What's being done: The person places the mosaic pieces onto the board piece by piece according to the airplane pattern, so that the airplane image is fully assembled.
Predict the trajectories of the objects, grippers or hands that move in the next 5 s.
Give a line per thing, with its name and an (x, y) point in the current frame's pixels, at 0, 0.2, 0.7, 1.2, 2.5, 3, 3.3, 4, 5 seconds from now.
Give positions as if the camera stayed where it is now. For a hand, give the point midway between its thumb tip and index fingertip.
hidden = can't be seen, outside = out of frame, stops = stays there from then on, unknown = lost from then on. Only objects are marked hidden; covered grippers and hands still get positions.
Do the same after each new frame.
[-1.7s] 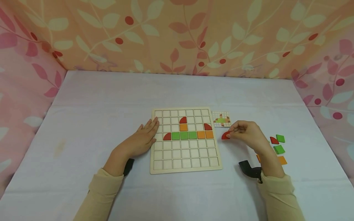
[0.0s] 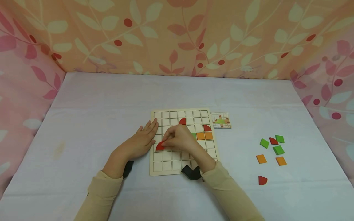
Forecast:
right hand: (161, 144) (159, 146) (160, 146) (161, 145) (184, 144) (223, 135) (243, 133) (265, 141) (263, 141)

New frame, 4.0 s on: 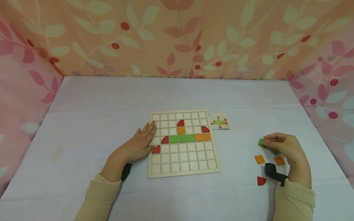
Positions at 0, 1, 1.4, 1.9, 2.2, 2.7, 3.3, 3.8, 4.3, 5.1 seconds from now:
green square tile: (262, 143) (257, 141) (249, 136) (235, 133) (223, 133) (204, 137) (187, 142) (175, 144) (169, 148) (165, 148)
right hand: (263, 141) (261, 141) (252, 135) (239, 133) (226, 133) (206, 136) (189, 142) (176, 143) (169, 146) (166, 147)

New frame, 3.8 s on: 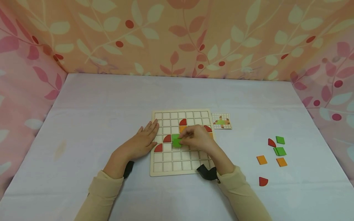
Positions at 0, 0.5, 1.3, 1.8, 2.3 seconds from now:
green square tile: (177, 143) (171, 147) (167, 147) stops
right hand: (178, 142) (171, 145) (168, 145) (179, 142) (210, 134)

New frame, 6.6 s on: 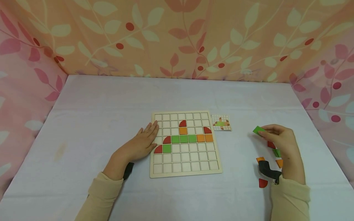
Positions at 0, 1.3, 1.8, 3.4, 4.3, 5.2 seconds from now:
green square tile: (259, 131) (228, 132) (214, 132) (182, 142) (177, 148) (176, 148)
right hand: (260, 131) (229, 133) (216, 134) (183, 143) (177, 148) (177, 148)

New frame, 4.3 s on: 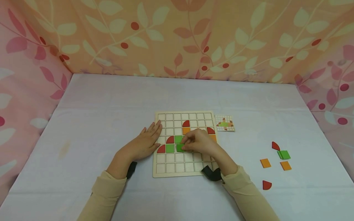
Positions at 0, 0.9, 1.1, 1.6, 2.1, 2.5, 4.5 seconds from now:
right hand: (181, 148) (181, 148) (181, 148) (188, 145) (214, 139) (232, 135) unknown

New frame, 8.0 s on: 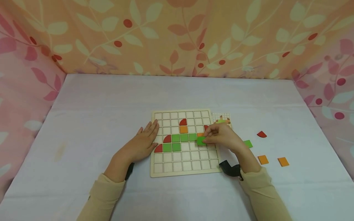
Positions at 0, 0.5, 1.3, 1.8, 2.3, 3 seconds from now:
green square tile: (201, 141) (192, 144) (186, 147) stops
right hand: (204, 141) (194, 143) (187, 145) (189, 145) (217, 138) (248, 141)

